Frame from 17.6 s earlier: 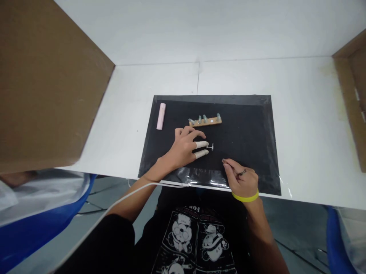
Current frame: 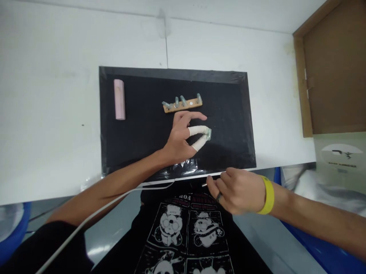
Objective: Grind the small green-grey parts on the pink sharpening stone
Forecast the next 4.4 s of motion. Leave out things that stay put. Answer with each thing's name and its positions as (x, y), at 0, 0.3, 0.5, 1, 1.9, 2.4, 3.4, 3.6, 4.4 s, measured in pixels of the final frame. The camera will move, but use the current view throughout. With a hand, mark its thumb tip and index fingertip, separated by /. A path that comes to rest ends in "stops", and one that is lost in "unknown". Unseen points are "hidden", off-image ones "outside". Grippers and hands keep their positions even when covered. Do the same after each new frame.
green-grey nail tip on metal stand: (209, 135) (198, 115) (193, 109) (196, 101) (194, 100) stops
thin metal hand tool: hidden hidden hidden hidden hidden hidden hidden (251, 172) (219, 149)
left hand: (205, 134)/(208, 133) (192, 117)/(194, 115) (185, 109)/(188, 106) (185, 104)/(187, 103) (188, 103)/(188, 102) (187, 105)/(185, 101) (236, 113)/(232, 82) (237, 114)/(235, 89) (181, 108)/(240, 107)

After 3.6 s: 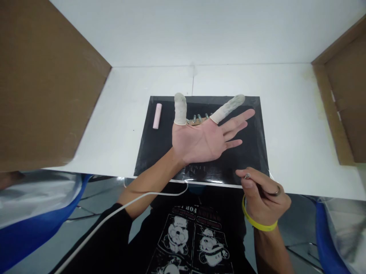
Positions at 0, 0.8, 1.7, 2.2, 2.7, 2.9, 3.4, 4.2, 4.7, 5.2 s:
thin metal hand tool: (247, 177) (217, 150) (207, 187) (235, 199) (263, 174) (255, 167) (246, 142) (242, 126) (239, 110) (237, 109)
left hand: (233, 126)/(238, 109) (190, 118)/(241, 122) (194, 142)/(226, 152) (205, 167)/(226, 150) (186, 129)/(184, 121) (187, 126)/(187, 122) (189, 123)/(191, 117) (193, 125)/(191, 119) (194, 127)/(190, 117) (205, 127)/(200, 113)
right hand: (238, 179)/(238, 174) (216, 153)/(209, 164) (209, 187)/(208, 201) (233, 196)/(234, 219) (262, 173)/(261, 189) (253, 165)/(252, 182) (244, 143)/(255, 152) (238, 126)/(242, 135) (240, 108)/(235, 115) (236, 109)/(232, 114)

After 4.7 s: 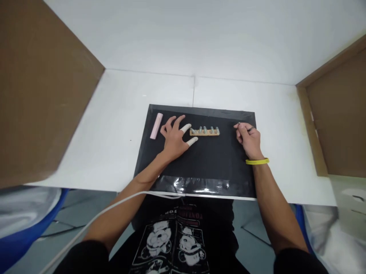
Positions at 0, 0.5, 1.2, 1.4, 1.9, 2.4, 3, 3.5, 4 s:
green-grey nail tip on metal stand: (217, 129) (217, 129) (217, 129) (217, 129) (219, 131) (201, 128) (179, 123) (184, 136) (185, 138)
thin metal hand tool: (239, 125) (237, 124) (236, 125) (236, 124) (235, 126) (234, 126) (233, 127) (232, 130) (232, 131)
left hand: (195, 137)/(191, 127) (206, 138)/(201, 125) (217, 134)/(214, 132) (216, 131)/(214, 133) (216, 131)/(217, 133) (212, 133)/(217, 136) (184, 128)/(181, 122) (184, 146)/(182, 133) (185, 141)/(183, 137)
right hand: (240, 124)/(235, 128) (237, 124)/(232, 127) (237, 124)/(231, 127) (236, 124)/(230, 127) (236, 125)/(231, 128) (235, 126)/(229, 129) (234, 128)/(228, 131) (233, 131)/(229, 134) (232, 132)/(229, 135)

